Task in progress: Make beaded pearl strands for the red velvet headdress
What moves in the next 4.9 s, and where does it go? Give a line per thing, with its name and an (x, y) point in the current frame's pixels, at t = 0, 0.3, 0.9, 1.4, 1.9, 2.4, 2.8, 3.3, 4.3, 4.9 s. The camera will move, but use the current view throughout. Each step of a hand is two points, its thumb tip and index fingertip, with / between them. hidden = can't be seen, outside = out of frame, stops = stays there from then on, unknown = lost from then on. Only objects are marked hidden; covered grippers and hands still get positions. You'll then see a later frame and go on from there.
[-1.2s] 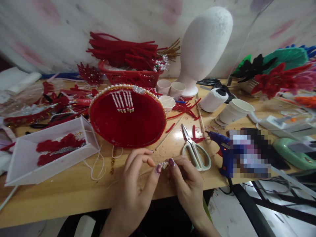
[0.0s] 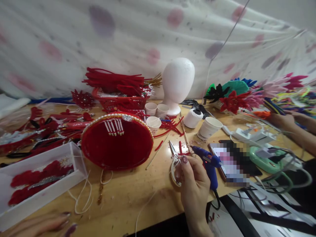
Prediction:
small pearl bead tassel on white thread: (180, 159) (161, 172) (155, 180) (153, 175) (147, 187) (148, 190) (147, 195) (155, 184) (145, 181) (136, 179)
right hand: (183, 157)/(177, 164) (173, 163)/(167, 169) (158, 172)/(153, 185) (155, 167)/(153, 175) (152, 173)/(150, 186) (151, 177)/(150, 190) (149, 181)/(149, 198) (156, 170)/(156, 184) (148, 180)/(143, 183) (190, 193)/(179, 174)

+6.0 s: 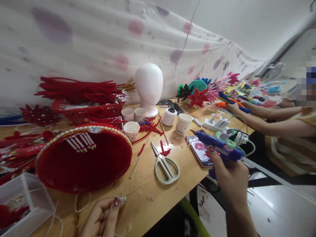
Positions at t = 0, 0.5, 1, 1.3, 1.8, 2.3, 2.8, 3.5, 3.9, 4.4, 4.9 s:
small pearl bead tassel on white thread: (122, 198) (126, 198) (127, 195) (126, 194) (126, 195) (126, 195) (127, 195) (127, 195) (125, 196) (120, 198) (127, 212)
blue hot glue gun: (220, 147) (198, 166) (161, 198) (160, 197) (158, 196) (159, 195) (163, 197) (162, 200) (163, 200) (161, 205) (170, 218)

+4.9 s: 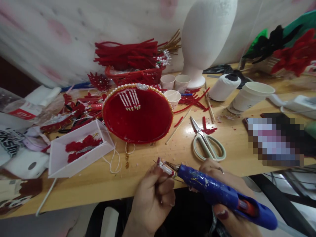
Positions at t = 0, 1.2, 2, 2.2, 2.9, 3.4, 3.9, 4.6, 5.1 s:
small pearl bead tassel on white thread: (167, 169) (167, 173) (164, 170) (162, 165) (159, 169) (157, 165) (157, 166) (148, 161) (148, 158)
blue hot glue gun: (222, 195) (223, 199) (225, 201) (227, 202) (219, 204) (209, 195) (215, 199) (245, 164) (248, 134)
left hand: (169, 168)/(155, 178) (166, 170)/(158, 181) (169, 168)/(159, 175) (160, 161)/(157, 170) (155, 173)/(154, 172) (154, 167)/(152, 168) (154, 169)/(153, 169) (142, 162)/(143, 162) (145, 159)/(145, 160)
right hand: (218, 213)/(202, 198) (221, 222)/(211, 204) (223, 225)/(205, 204) (221, 223)/(206, 203) (207, 218)/(200, 199) (200, 213)/(197, 197) (206, 217)/(197, 198) (231, 158)/(223, 162) (233, 135)/(236, 145)

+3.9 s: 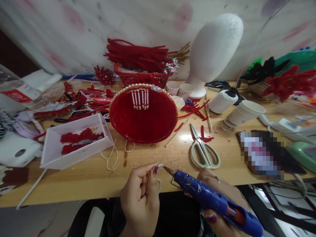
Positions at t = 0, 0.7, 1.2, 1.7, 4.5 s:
small pearl bead tassel on white thread: (159, 166) (149, 161) (149, 158) (148, 159) (152, 158)
blue hot glue gun: (215, 201) (238, 173) (241, 146) (238, 147) (238, 147)
scissors with pale handles: (200, 145) (200, 145) (200, 145) (200, 145) (172, 199)
left hand: (155, 169)/(155, 169) (143, 161)/(144, 161) (146, 158)/(145, 160) (145, 158)/(144, 159) (145, 163)/(148, 159)
right hand: (207, 217)/(194, 201) (226, 166)/(217, 169) (228, 146)/(229, 155) (255, 179)/(238, 181) (187, 217)/(161, 201)

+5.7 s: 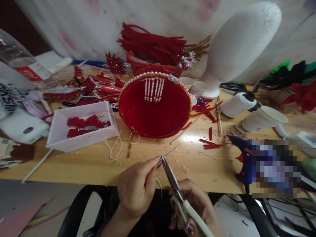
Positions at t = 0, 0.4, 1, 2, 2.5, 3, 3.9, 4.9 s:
small pearl bead tassel on white thread: (161, 159) (159, 158) (153, 155) (186, 147) (185, 146) (176, 151) (126, 146) (160, 174)
scissors with pale handles: (181, 199) (180, 197) (203, 163) (220, 174) stops
left hand: (151, 162)/(158, 160) (150, 161)/(156, 158) (147, 154)/(150, 157) unknown
right hand: (186, 230)/(170, 195) (170, 213)/(172, 196) (202, 173)/(199, 162) (206, 146)/(201, 158) (207, 146)/(202, 155) (204, 148)/(198, 159) (227, 141)/(190, 152) unknown

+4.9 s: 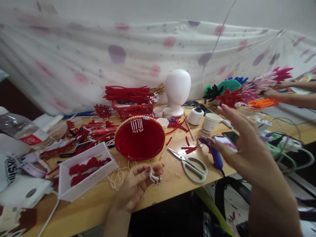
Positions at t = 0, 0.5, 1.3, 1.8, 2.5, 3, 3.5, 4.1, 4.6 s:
small pearl bead tassel on white thread: (155, 177) (156, 190) (150, 174) (146, 150) (152, 155) (141, 150) (146, 151) (147, 148) (144, 149)
left hand: (153, 168)/(155, 172) (158, 177)/(158, 181) (155, 163)/(162, 163) (143, 142)/(143, 144) (147, 145)/(150, 148) (136, 139)/(137, 142) (148, 140)/(144, 143) (148, 140)/(145, 143) (144, 139)/(142, 141)

